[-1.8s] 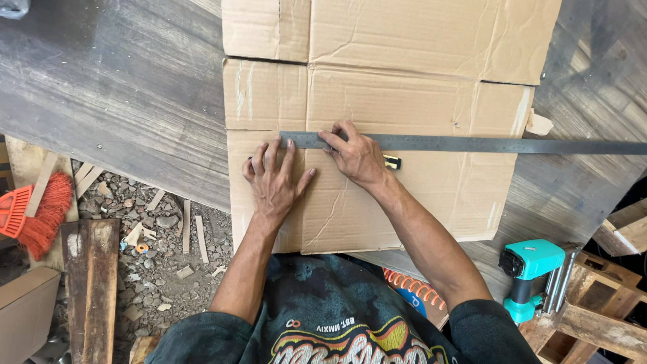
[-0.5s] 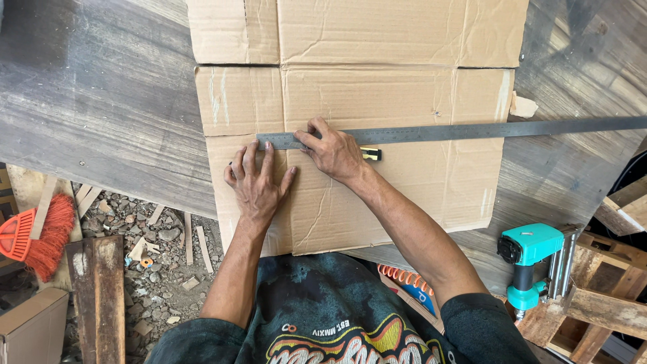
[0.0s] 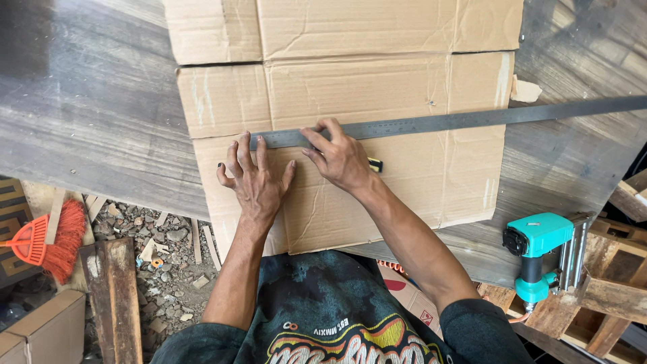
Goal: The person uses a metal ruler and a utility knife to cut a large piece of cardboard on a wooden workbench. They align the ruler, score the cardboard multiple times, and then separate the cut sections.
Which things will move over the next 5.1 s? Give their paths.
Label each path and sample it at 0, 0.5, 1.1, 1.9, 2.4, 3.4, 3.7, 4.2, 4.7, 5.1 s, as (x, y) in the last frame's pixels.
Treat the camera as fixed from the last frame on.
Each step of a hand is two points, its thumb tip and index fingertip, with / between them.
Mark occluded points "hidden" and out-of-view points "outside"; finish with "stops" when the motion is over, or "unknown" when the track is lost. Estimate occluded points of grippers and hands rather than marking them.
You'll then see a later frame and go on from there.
yellow utility knife: (372, 164) (372, 164) (533, 138) (551, 112) (564, 130) (606, 110) (602, 112) (583, 117) (602, 91) (560, 65)
left hand: (290, 159)/(261, 139) (410, 167)/(396, 142) (471, 161)/(464, 136) (475, 154)/(467, 131) stops
right hand: (304, 151)/(302, 131) (441, 150)/(444, 130) (500, 146)/(506, 123) (524, 125)/(522, 99) (539, 111)/(531, 95) (538, 97)/(534, 91) (537, 95)/(540, 89) (523, 103)/(527, 88) (534, 95)/(523, 115) (512, 97)/(508, 108)

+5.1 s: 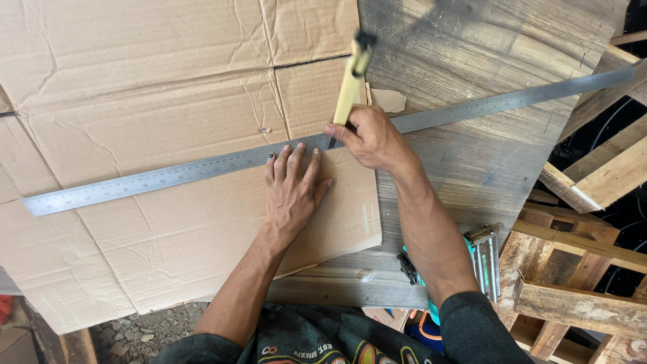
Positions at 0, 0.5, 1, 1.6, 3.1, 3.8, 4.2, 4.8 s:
yellow utility knife: (350, 86) (288, 81) (257, 103) (259, 109) (236, 154) (230, 163) (238, 154) (369, 168)
left hand: (331, 181)/(317, 154) (331, 181)/(318, 153) (330, 180)/(318, 152) (330, 180)/(318, 154) (326, 183)/(311, 159) (319, 182)/(311, 163) (321, 187)/(309, 164) (329, 182)/(318, 153)
right hand: (329, 122)/(332, 134) (293, 121)/(301, 114) (286, 129)/(295, 122) (288, 131)/(297, 123) (281, 143)/(280, 146) (277, 148)/(275, 152) (277, 139)/(279, 146) (333, 140)/(330, 132)

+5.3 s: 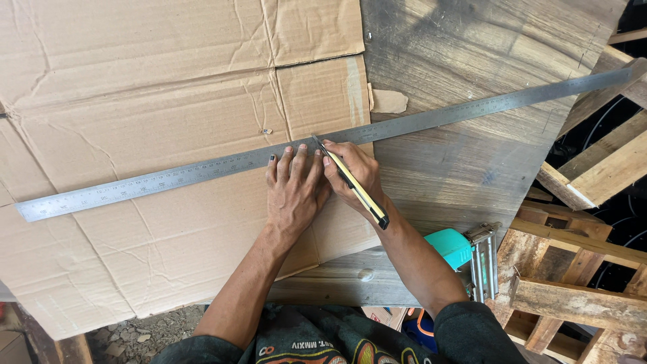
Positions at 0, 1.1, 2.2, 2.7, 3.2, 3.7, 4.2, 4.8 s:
yellow utility knife: (353, 184) (345, 163) (383, 115) (381, 122) (387, 118) (359, 148) (240, 185) (251, 184)
left hand: (328, 184)/(320, 154) (328, 184)/(319, 156) (331, 183)/(319, 154) (330, 183)/(319, 154) (330, 183)/(317, 154) (323, 199)/(314, 160) (149, 221)/(97, 208) (155, 249)/(89, 215)
right hand: (326, 157)/(324, 148) (320, 142)/(318, 142) (331, 125)/(330, 123) (332, 130)/(329, 128) (339, 117)/(337, 120) (321, 134)/(310, 122) (194, 186)/(195, 154) (225, 174)/(231, 146)

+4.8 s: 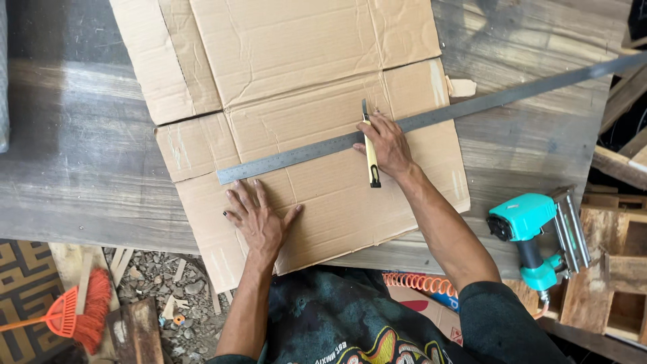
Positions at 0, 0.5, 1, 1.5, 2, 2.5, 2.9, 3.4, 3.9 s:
long metal ruler: (419, 120) (421, 124) (421, 123) (424, 127) (420, 165) (374, 183) (381, 199) (395, 179) (391, 132)
yellow utility knife: (371, 152) (356, 157) (353, 155) (348, 159) (313, 149) (356, 130) (366, 149) (388, 123) (399, 26)
left hand: (302, 206)/(257, 182) (293, 199)/(251, 172) (292, 191)/(251, 169) (289, 181)/(242, 159) (274, 104)/(212, 74) (360, 113)/(344, 72) (362, 121)/(365, 83) (386, 94)/(379, 60) (394, 10)/outside
right hand: (352, 145)/(356, 124) (344, 149)/(353, 131) (340, 149)/(352, 128) (334, 151)/(340, 138) (321, 123)/(312, 113) (368, 119)/(364, 100) (377, 136)/(365, 115) (383, 112)/(388, 90) (392, 8)/outside

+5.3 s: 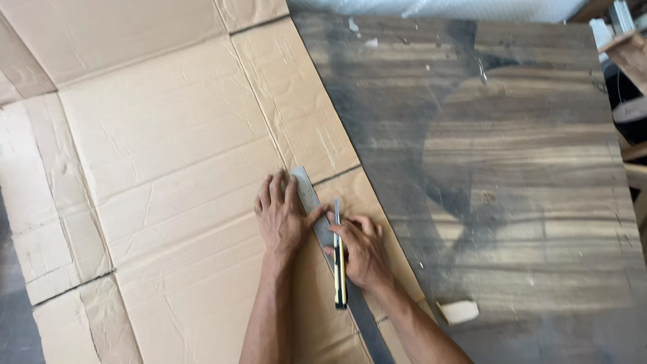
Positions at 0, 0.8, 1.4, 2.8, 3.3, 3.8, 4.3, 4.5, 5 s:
long metal ruler: (362, 313) outside outside outside outside outside outside outside outside
yellow utility knife: (340, 263) (346, 323) outside outside outside outside outside outside outside
large flattened cardboard box: (192, 227) (192, 227) (192, 227) (192, 227) (224, 332) outside outside outside outside
left hand: (328, 207)/(294, 178) (341, 283)/(317, 249) (345, 351)/(328, 312) outside outside outside outside outside outside
right hand: (324, 250)/(328, 230) (340, 304)/(339, 288) outside/(342, 353) outside outside outside outside outside outside

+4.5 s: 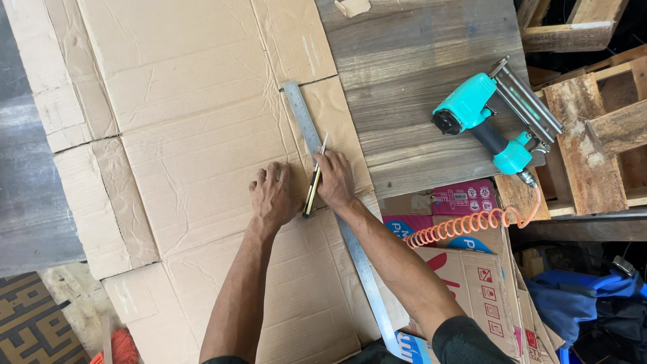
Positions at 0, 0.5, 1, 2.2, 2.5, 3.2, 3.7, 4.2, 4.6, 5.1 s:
long metal ruler: (351, 241) (348, 230) (349, 231) (320, 164) (318, 165) (302, 137) (296, 121) (279, 110) (294, 88) (489, 54)
yellow utility knife: (313, 184) (318, 180) (313, 175) (288, 124) (283, 124) (275, 136) (269, 142) (279, 125) (300, 114) (351, 75)
large flattened cardboard box: (200, 123) (202, 118) (200, 111) outside stops
left hand: (303, 204)/(288, 168) (307, 203)/(286, 152) (305, 193)/(286, 155) (293, 86)/(280, 59) (294, 93)/(280, 57) (292, 95)/(279, 56) (287, 105)/(278, 61) (286, 89)/(267, 59) (286, 72)/(270, 54) (321, 94)/(298, 78)
right hand: (311, 166)/(312, 156) (314, 162)/(316, 153) (307, 156)/(310, 148) (285, 105)/(287, 101) (281, 105)/(282, 102) (273, 118)/(278, 113) (263, 126)/(270, 121) (282, 110)/(297, 104) (296, 93)/(313, 89) (338, 60)/(351, 49)

